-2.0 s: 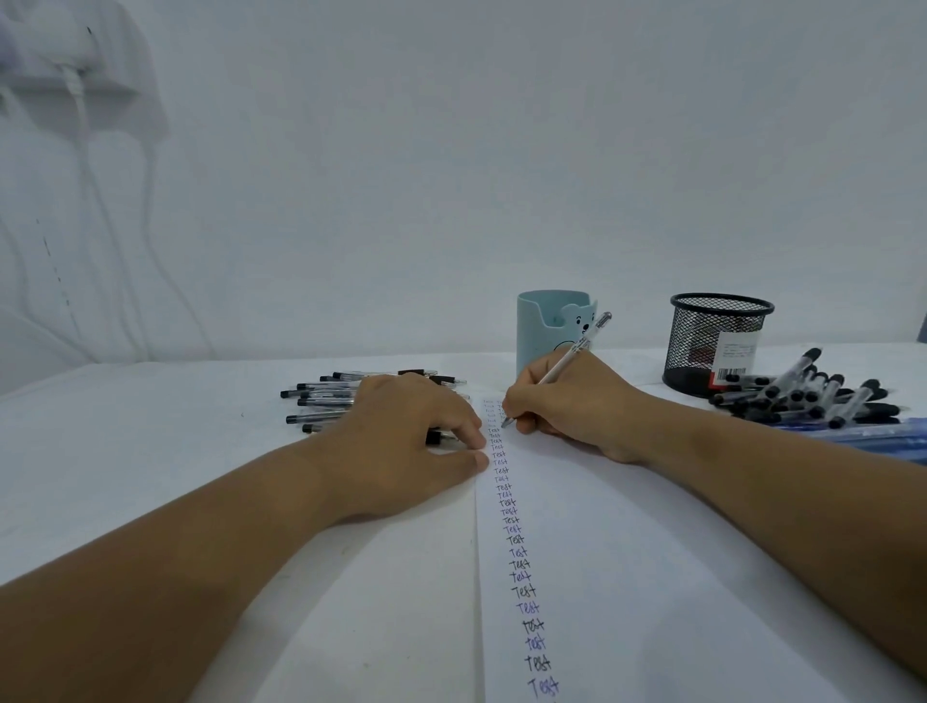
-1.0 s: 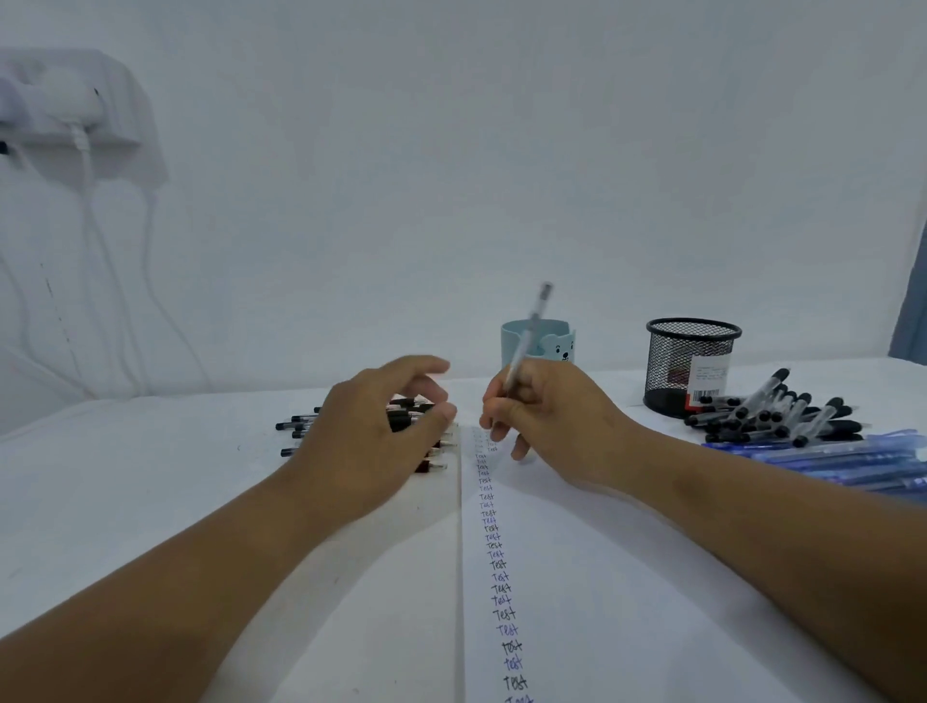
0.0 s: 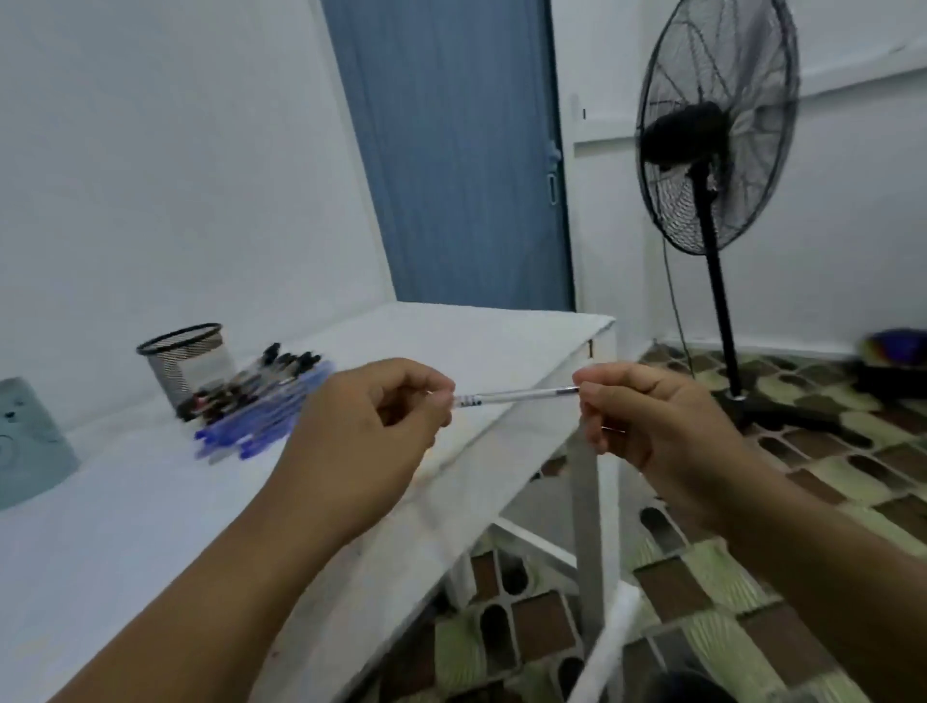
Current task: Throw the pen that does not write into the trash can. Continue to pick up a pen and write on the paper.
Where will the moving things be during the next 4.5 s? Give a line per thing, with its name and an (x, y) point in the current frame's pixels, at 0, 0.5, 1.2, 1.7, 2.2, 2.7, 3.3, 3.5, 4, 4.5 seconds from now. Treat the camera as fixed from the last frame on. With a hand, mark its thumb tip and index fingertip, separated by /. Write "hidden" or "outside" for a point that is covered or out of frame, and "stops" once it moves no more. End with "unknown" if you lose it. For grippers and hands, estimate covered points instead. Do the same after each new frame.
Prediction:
clear silver-tinted pen: (510, 396) (751, 591) hidden hidden hidden hidden hidden hidden hidden hidden
left hand: (445, 391)/(457, 396) (701, 563)/(711, 565) (667, 657)/(666, 645) (671, 620)/(680, 608) (619, 437)/(627, 402) outside outside outside outside outside
right hand: (588, 398)/(567, 390) (810, 624)/(796, 614) outside (741, 675)/(728, 666) (631, 450)/(615, 441) (32, 446)/(18, 469) outside outside outside outside

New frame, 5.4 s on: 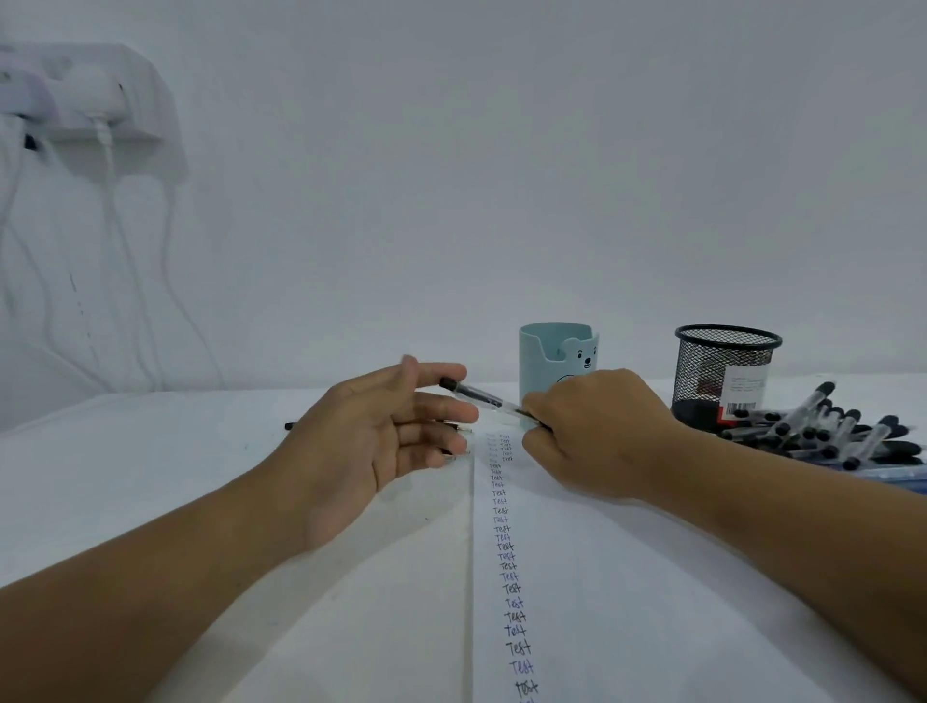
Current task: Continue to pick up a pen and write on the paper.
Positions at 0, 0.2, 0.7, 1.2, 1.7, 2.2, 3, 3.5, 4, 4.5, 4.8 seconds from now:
clear pen with black grip: (500, 404) (497, 421) (497, 427) (570, 384) (556, 387) (549, 392) (549, 389) (548, 389) (550, 386) (544, 369) (521, 392)
left hand: (417, 363)/(466, 378) (433, 409)/(457, 405) (437, 412)/(463, 411) (458, 476)/(475, 473) (467, 504)/(487, 499) (466, 505)/(486, 499) (467, 505)/(488, 499) (465, 506)/(487, 498) (467, 505)/(488, 499) stops
right hand: (526, 417)/(552, 426) (517, 428)/(543, 434) (507, 430)/(534, 434) (517, 418)/(526, 430) (507, 440)/(516, 452) (505, 442)/(511, 456) (513, 441)/(518, 456) (516, 440)/(522, 455) (516, 436)/(524, 454) (523, 377)/(545, 400) (528, 388)/(574, 430)

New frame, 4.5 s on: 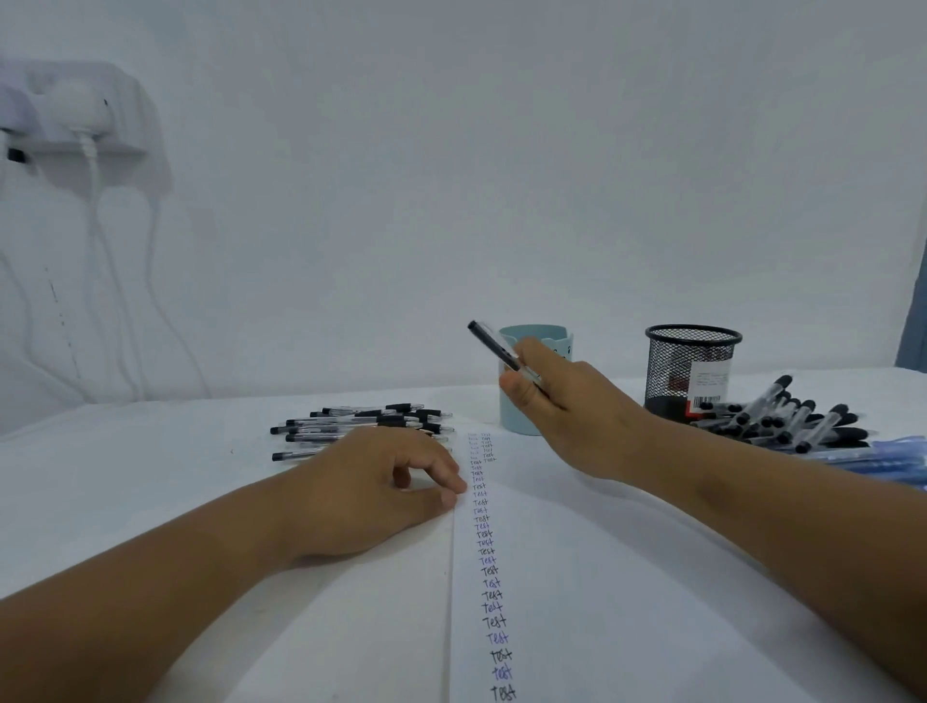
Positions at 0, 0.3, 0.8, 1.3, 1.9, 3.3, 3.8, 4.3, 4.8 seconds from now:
clear pen with black grip: (519, 365) (498, 388) (557, 367) (790, 384) hidden hidden hidden hidden hidden
clear pen with black grip: hidden hidden hidden hidden (401, 454) (440, 403) (456, 409) (470, 359) (533, 387)
left hand: (455, 493)/(465, 492) (454, 492)/(466, 490) (483, 476)/(456, 489) (492, 501)/(483, 474) (438, 458)/(456, 457) (362, 383)/(390, 387) (387, 411)/(391, 394) (385, 378)/(409, 380) (452, 501)/(465, 493)
right hand: (500, 374)/(520, 395) (503, 383)/(549, 423) (565, 367)/(561, 374) (782, 395)/(761, 398) (649, 399)/(610, 409) (498, 408)/(495, 411) (487, 400)/(494, 400) (486, 391)/(493, 404) (489, 433)/(498, 442)

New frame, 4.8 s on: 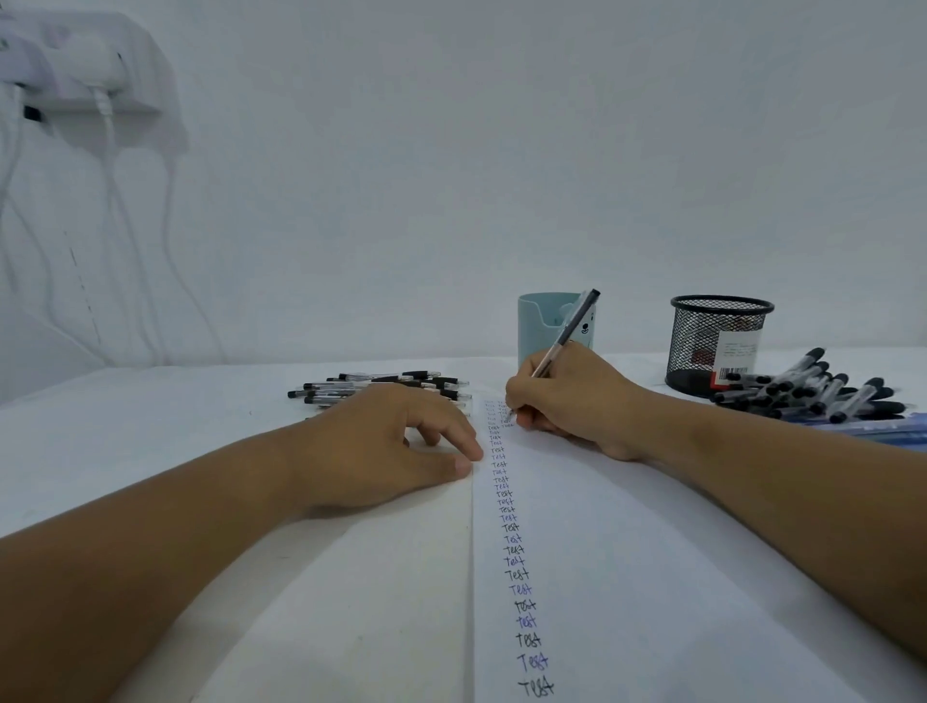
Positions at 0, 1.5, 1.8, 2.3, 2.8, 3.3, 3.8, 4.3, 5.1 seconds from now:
clear pen with black grip: (555, 352) (546, 353) (544, 354) (544, 352) (580, 331) (505, 346) (507, 353) (701, 341) hidden
left hand: (471, 462)/(484, 455) (469, 458)/(484, 457) (468, 459)/(484, 457) (468, 458)/(485, 457) (467, 460)/(483, 458) (470, 463)/(484, 458) (474, 458)/(482, 459) (495, 449)/(510, 443) (475, 435)/(501, 425)
right hand: (508, 398)/(518, 407) (511, 402)/(518, 414) (511, 402)/(520, 415) (507, 399)/(522, 413) (537, 319)/(555, 363) (509, 350)/(515, 368) (514, 357)/(507, 367) (711, 341)/(686, 336) (671, 340)/(635, 361)

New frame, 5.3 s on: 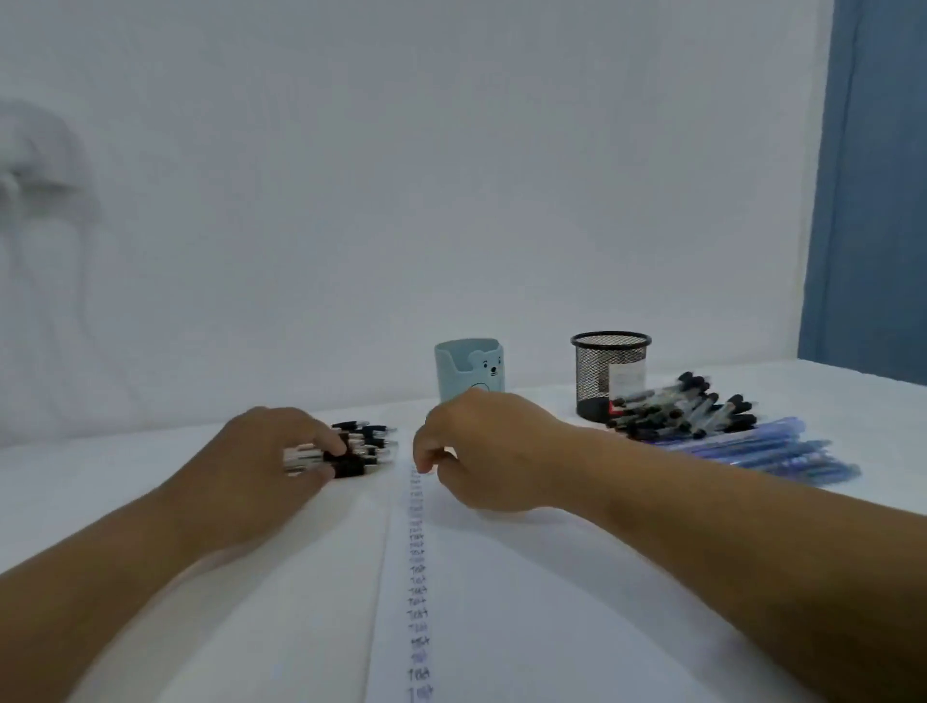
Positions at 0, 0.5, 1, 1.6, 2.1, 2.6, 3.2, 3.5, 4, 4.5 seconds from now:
clear pen with black grip: hidden (311, 475) (385, 438) (391, 413) (473, 402) (463, 411) (462, 408) stops
left hand: (329, 475)/(346, 461) (287, 469)/(311, 476) (319, 407)/(349, 419) (313, 389)/(354, 393) (394, 510)/(402, 497) stops
right hand: (447, 448)/(423, 467) (421, 463)/(400, 464) (432, 424)/(423, 427) (427, 418)/(426, 420) (435, 446)/(440, 448) (425, 455)/(432, 461) (423, 455)/(432, 461) (429, 451)/(436, 462) (430, 448)/(437, 460) (433, 443)/(440, 453)

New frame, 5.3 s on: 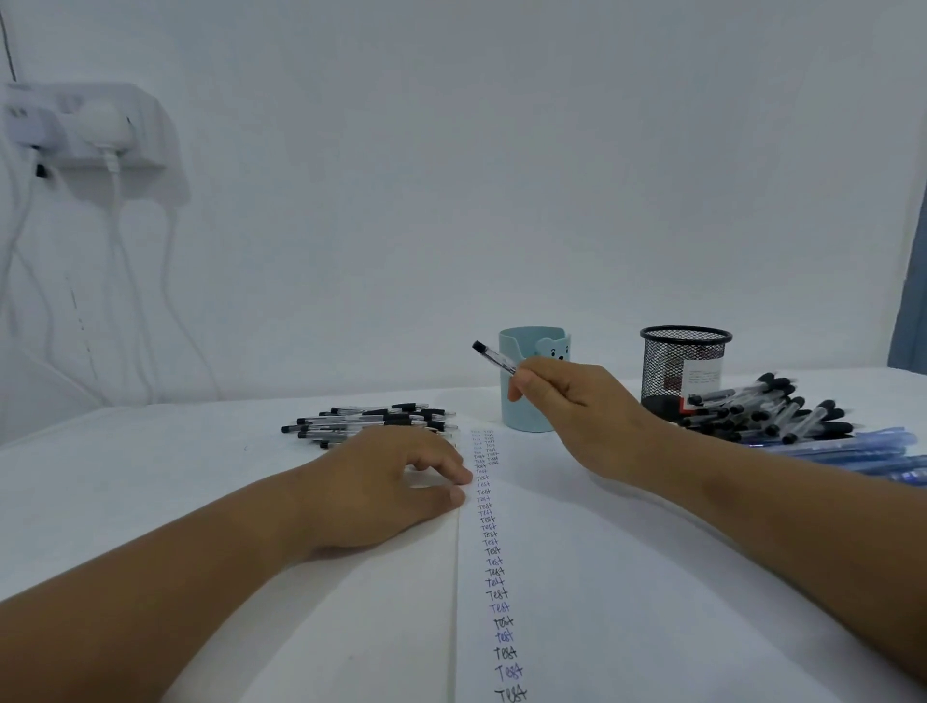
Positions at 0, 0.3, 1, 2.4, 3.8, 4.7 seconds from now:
clear pen with black grip: (516, 371) (557, 393) (757, 388) hidden hidden hidden
clear pen with black grip: hidden hidden hidden (366, 423) (517, 374) (522, 394)
left hand: (462, 490)/(470, 479) (460, 464)/(480, 466) (475, 477)/(479, 450) (372, 434)/(384, 424) (419, 365)/(445, 375) (471, 499)/(483, 488)
right hand: (521, 374)/(517, 406) (557, 402)/(538, 393) (776, 370)/(723, 381) (498, 451)/(479, 451) (518, 401)/(532, 421) (499, 438)/(508, 461)

